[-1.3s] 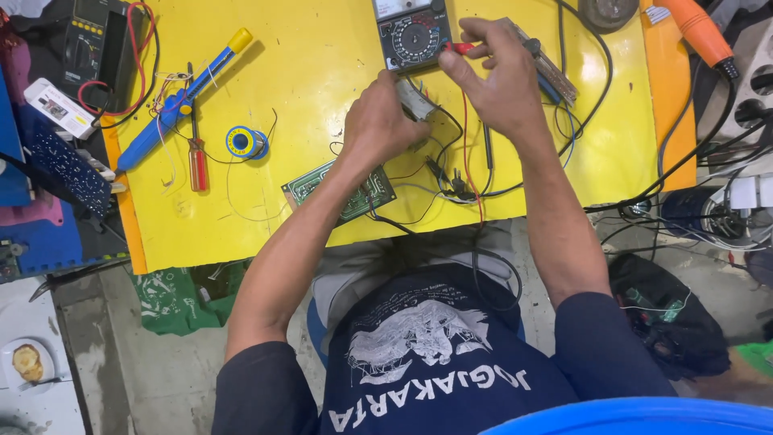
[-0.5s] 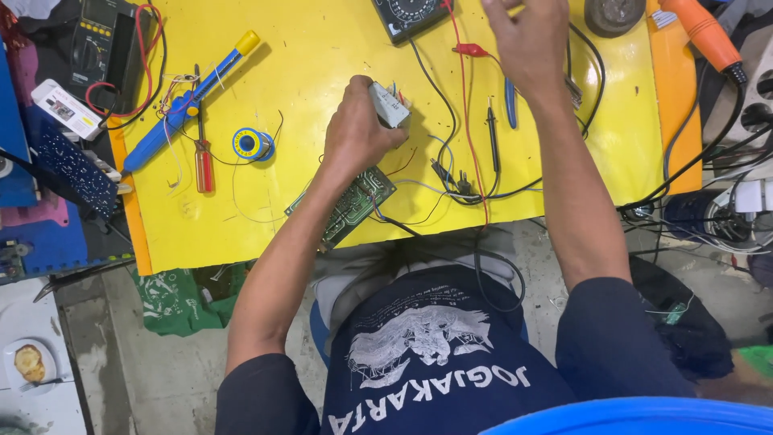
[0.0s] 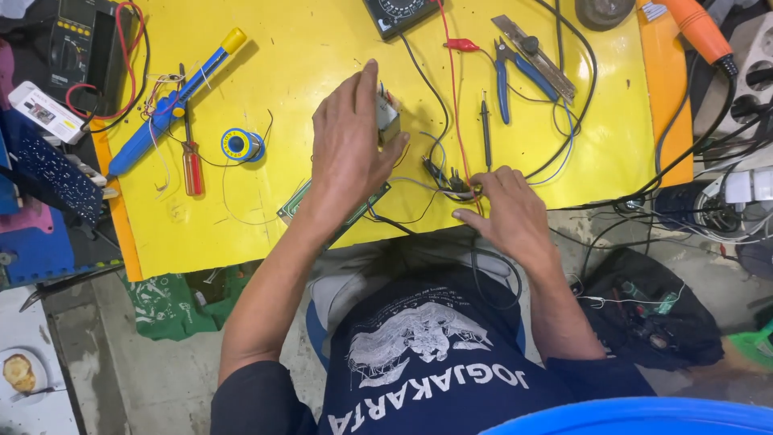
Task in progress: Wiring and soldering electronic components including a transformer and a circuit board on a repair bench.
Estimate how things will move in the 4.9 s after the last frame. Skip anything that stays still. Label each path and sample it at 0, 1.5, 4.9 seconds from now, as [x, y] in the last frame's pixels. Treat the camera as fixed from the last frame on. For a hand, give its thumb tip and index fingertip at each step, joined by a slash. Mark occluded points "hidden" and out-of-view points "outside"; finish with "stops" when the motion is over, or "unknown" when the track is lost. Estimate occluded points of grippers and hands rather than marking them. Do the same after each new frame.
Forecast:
black power plug with cord: [457, 185] [604, 149] hidden
black test probe with lead: [486, 129] [548, 158] [295, 31]
left hand: [405, 137]/[372, 65] [357, 70]/[367, 68] unknown
right hand: [457, 216]/[474, 186] [620, 193]/[664, 119] [532, 74]/[547, 73]

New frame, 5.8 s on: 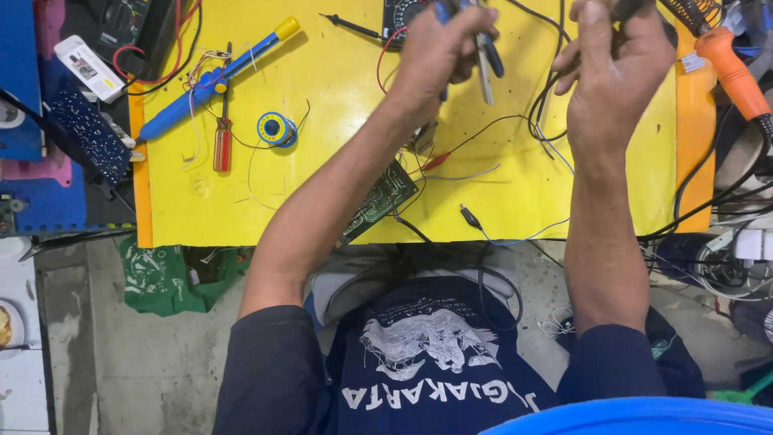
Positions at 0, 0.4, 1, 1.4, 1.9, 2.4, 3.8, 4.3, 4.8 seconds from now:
black analog multimeter: [400, 21] [400, 21] [400, 21] [430, 9] hidden hidden [343, 27] stops
green circuit board: [380, 199] [380, 199] [380, 199] [380, 199] [380, 199] [380, 199] [370, 187] [371, 188] [370, 179]
black power plug with cord: [626, 7] [485, 205] [559, 140] [578, 33] [537, 6] hidden [505, 92] stops
bunch of blue cutters, knife and tester: [473, 39] [221, 65] [224, 90] [222, 101] stops
left hand: [491, 24]/[488, 31] [236, 77]/[229, 60] [268, 70]/[221, 30] [461, 12]/outside unknown
right hand: [587, 8]/[577, 17] [494, 208]/[500, 202] [544, 160]/[546, 149] [559, 45]/[557, 42] [535, 10]/[545, 13] [589, 5]/[590, 4] [492, 163]/[485, 147] [409, 208]/[403, 199] [390, 208]/[385, 204]

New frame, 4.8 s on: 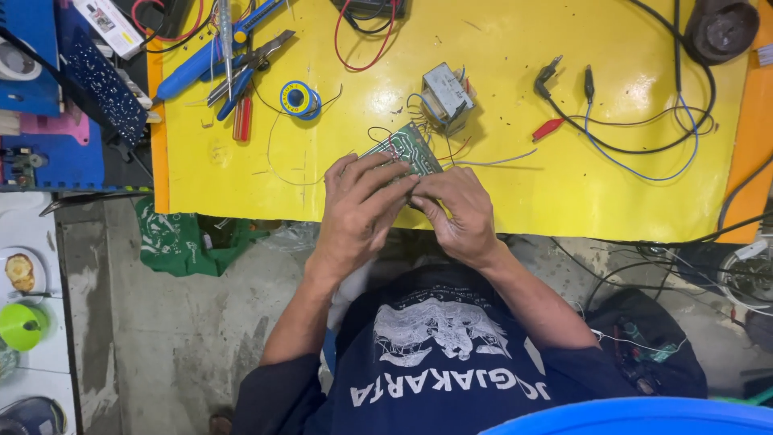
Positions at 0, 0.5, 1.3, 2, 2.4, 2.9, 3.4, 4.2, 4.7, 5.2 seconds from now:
green circuit board: [396, 161] [399, 166] [389, 175] stops
black alligator clip lead: [589, 83] [589, 83] [595, 72] [486, 68] [483, 81] [498, 85] [486, 63] [480, 66] [478, 67] [494, 66]
left hand: [407, 195]/[416, 178] [401, 178]/[396, 173] [498, 202]/[497, 186] [462, 66]/[462, 51] [462, 79]/[470, 72] [470, 85]/[472, 83] [461, 85]/[468, 75] [458, 81]/[462, 73] [455, 81]/[460, 73] [455, 82]/[469, 76]
right hand: [415, 194]/[411, 190] [418, 184]/[418, 181] [591, 82]/[610, 84] [474, 79]/[476, 67] [480, 85]/[483, 79] [495, 87]/[496, 83] [472, 78]/[468, 70] [465, 88]/[462, 80] [465, 84]/[466, 83] [497, 78]/[483, 61]

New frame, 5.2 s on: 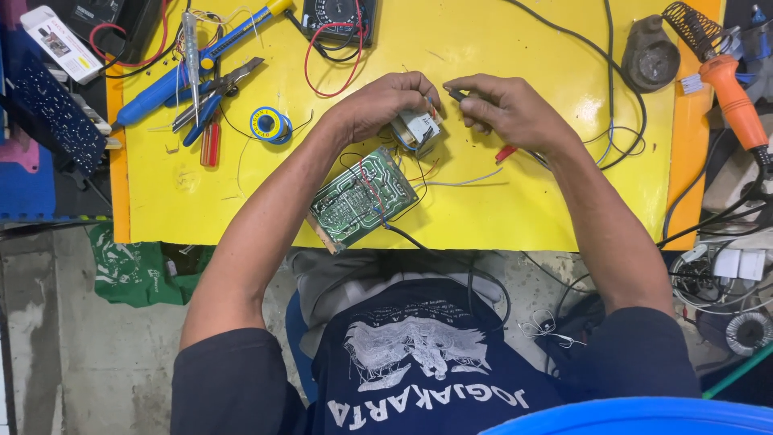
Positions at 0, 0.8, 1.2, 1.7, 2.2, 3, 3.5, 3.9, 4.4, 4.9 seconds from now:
black alligator clip lead: [459, 95] [446, 102] [444, 102] [445, 103] stops
black power plug with cord: [509, 98] [509, 98] [509, 98] [509, 98] [509, 98] [509, 98] [509, 98] [510, 95] [565, 150] [568, 92]
left hand: [423, 110]/[437, 105] [425, 108]/[434, 103] [424, 108]/[433, 103] [434, 100]/[432, 96] [479, 104]/[502, 75] [491, 257]/[522, 248] [401, 95]/[395, 86] [492, 126]/[501, 122] [511, 93]/[492, 101] [441, 53]/[447, 43]
right hand: [462, 107]/[449, 91] [453, 106]/[443, 107] [451, 106]/[440, 109] [453, 106]/[442, 106] [481, 104]/[486, 97] [547, 116]/[545, 103] [519, 163]/[512, 159] [539, 163]/[553, 155] [661, 153]/[656, 146] [550, 148]/[545, 132]

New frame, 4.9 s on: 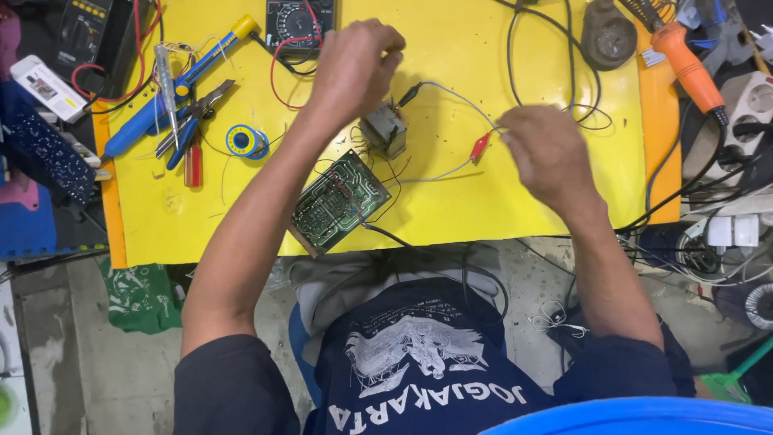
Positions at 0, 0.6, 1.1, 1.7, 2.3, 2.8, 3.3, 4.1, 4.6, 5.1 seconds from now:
grey metal transformer: [384, 129] [377, 134] [372, 136] [374, 131] [375, 130] [376, 130] [374, 127] stops
red alligator clip lead: [479, 147] [447, 83] [414, 109] [405, 76] [406, 87] [411, 100] [405, 94] [397, 93] stops
black power plug with cord: [523, 76] [518, 1] stops
left hand: [395, 56]/[401, 46] [391, 100]/[394, 104] [392, 102]/[386, 92] [388, 102]/[388, 94] [390, 100]/[390, 101] [387, 103]/[389, 101] [389, 110]/[389, 98] [389, 112]/[388, 101] [388, 111]/[388, 104] [391, 103]/[388, 107]
right hand: [511, 134]/[504, 120] [453, 98]/[448, 87] [419, 119]/[412, 102] [412, 89]/[412, 82] [410, 92]/[413, 89] [417, 108]/[417, 100] [411, 96]/[414, 90] [404, 96]/[403, 94] stops

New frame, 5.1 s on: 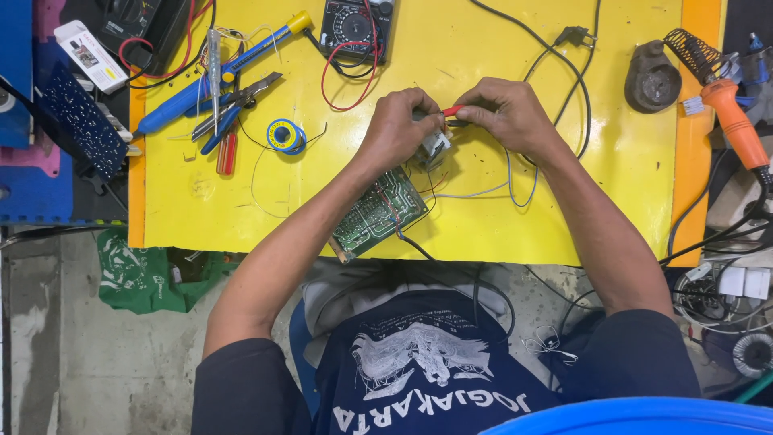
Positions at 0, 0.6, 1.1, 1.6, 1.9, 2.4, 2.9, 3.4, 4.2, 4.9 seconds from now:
black power plug with cord: [574, 35] [574, 35] [574, 35] [574, 35] [571, 49] [481, 126] [469, 122] [486, 121] [472, 175] [488, 239]
left hand: [443, 118]/[438, 121] [434, 114]/[436, 122] [429, 116]/[435, 119] [437, 108]/[436, 115] [421, 126]/[419, 113] [426, 162]/[432, 150] [424, 157]/[421, 154] [387, 159]/[394, 150] [411, 143]/[411, 138] [402, 155]/[389, 166]
right hand: [456, 113]/[456, 109] [459, 115]/[464, 106] [446, 126]/[454, 122] [543, 42]/[558, 18] [556, 52]/[573, 52] [470, 156]/[463, 138] [450, 155]/[448, 144] [468, 146]/[464, 144] [446, 193]/[452, 190] [464, 257]/[469, 261]

